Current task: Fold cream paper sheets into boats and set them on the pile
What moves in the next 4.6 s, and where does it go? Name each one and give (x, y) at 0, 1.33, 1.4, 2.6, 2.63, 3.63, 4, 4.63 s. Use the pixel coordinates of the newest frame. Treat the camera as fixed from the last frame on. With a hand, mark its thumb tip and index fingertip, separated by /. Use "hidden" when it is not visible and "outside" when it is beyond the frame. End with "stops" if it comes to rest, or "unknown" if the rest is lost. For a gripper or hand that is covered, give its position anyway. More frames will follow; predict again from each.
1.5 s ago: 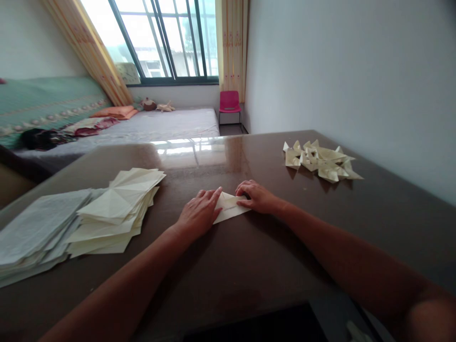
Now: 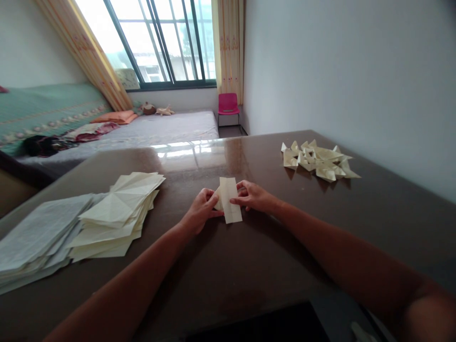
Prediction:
left hand: (224, 194)/(218, 198) (220, 194)/(216, 190) (222, 197)/(216, 185) (222, 203)/(220, 191) (222, 203)/(219, 189) (220, 209)/(224, 212) (219, 208)/(220, 212) (220, 198)/(217, 200)
right hand: (230, 201)/(234, 192) (238, 195)/(240, 190) (238, 194)/(239, 190) (239, 205)/(244, 193) (239, 205)/(245, 194) (253, 200)/(244, 204) (247, 203)/(249, 206) (246, 200)/(251, 202)

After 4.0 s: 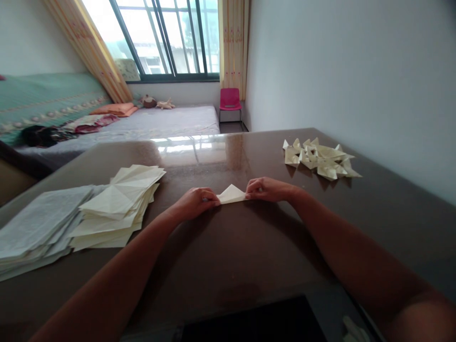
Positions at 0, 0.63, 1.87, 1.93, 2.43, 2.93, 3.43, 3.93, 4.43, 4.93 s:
left hand: (219, 203)/(220, 207) (221, 193)/(218, 195) (225, 208)/(235, 200) (224, 208)/(233, 201) (229, 198)/(235, 188) (233, 201)/(231, 203) (234, 201)/(234, 201) (234, 200)/(235, 198) (233, 200)/(236, 195) (232, 202)/(237, 200)
right hand: (248, 199)/(250, 202) (246, 196)/(251, 198) (254, 213)/(251, 210) unknown

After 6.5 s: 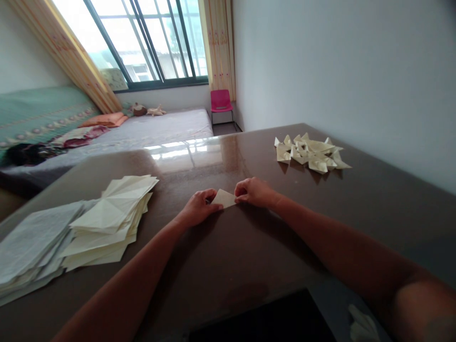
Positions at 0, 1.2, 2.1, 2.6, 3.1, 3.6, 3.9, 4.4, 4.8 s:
folded cream paper sheet: (224, 199) (227, 195) (234, 201) stops
left hand: (222, 206)/(222, 203) (225, 207)/(227, 210) (233, 204)/(232, 192) (226, 203)/(229, 193) (225, 202)/(228, 192) (225, 201)/(227, 192) (225, 201)/(227, 192) (227, 201)/(227, 194) (231, 204)/(232, 202)
right hand: (237, 202)/(238, 198) (233, 204)/(243, 213) (240, 190)/(241, 192) (233, 191)/(237, 195) (232, 191)/(232, 192) (234, 195)/(231, 193) (237, 196)/(229, 194) (235, 204)/(228, 201) (243, 191)/(231, 192)

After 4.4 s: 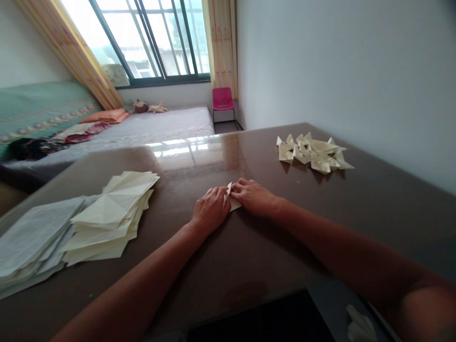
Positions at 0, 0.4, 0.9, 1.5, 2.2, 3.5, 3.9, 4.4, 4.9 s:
folded cream paper sheet: (232, 199) (233, 198) (231, 200) (224, 206) (226, 201) (234, 198) (233, 205) (224, 196) (229, 202)
left hand: (228, 199)/(228, 192) (233, 202)/(233, 200) (228, 201)/(229, 194) (223, 201)/(224, 183) (222, 189)/(220, 194) (229, 196)/(229, 183) (236, 203)/(226, 172) (225, 197)/(225, 183) (219, 201)/(222, 194)
right hand: (236, 202)/(229, 200) (244, 189)/(233, 190) (228, 195)/(231, 192) (231, 205)/(226, 189) (229, 189)/(225, 184) (230, 180)/(231, 188) (223, 189)/(222, 196) (227, 201)/(219, 186) (235, 194)/(230, 192)

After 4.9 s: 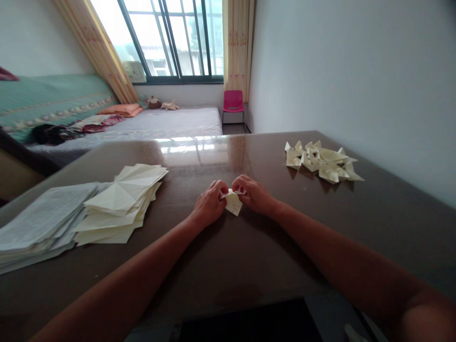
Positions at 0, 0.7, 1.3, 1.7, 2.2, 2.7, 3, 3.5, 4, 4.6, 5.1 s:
left hand: (223, 199)/(228, 193) (218, 210)/(227, 210) (225, 215)/(233, 214) (227, 212)/(231, 212) (223, 208)/(227, 209) (222, 198)/(223, 198) (223, 198)/(224, 196) (225, 207)/(229, 205) (222, 213)/(227, 210) (225, 202)/(225, 193) (229, 195)/(223, 199)
right hand: (240, 195)/(235, 192) (244, 208)/(235, 207) (233, 213)/(223, 196) (239, 217)/(231, 200) (241, 207)/(236, 206) (236, 197)/(236, 196) (234, 197)/(237, 194) (233, 198)/(229, 200) (245, 209)/(236, 201) (236, 202)/(238, 197) (237, 198)/(237, 196)

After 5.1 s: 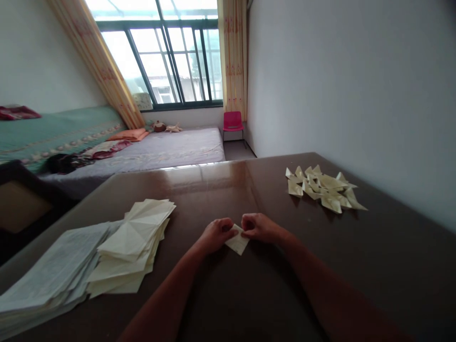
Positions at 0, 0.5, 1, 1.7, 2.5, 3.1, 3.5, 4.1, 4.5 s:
folded cream paper sheet: (238, 239) (234, 212) (236, 218) stops
left hand: (238, 232)/(231, 235) (235, 218)/(230, 217) (231, 226)/(234, 227) (231, 218)/(233, 211) (228, 225)/(232, 227) (231, 223)/(230, 216) (230, 222)/(230, 219) (235, 218)/(235, 208) (234, 217)/(234, 211)
right hand: (245, 234)/(245, 231) (236, 217)/(240, 217) (244, 224)/(241, 225) (244, 217)/(241, 213) (251, 229)/(246, 228) (247, 213)/(240, 207) (235, 223)/(236, 205) (240, 207)/(240, 209) (237, 211)/(235, 213)

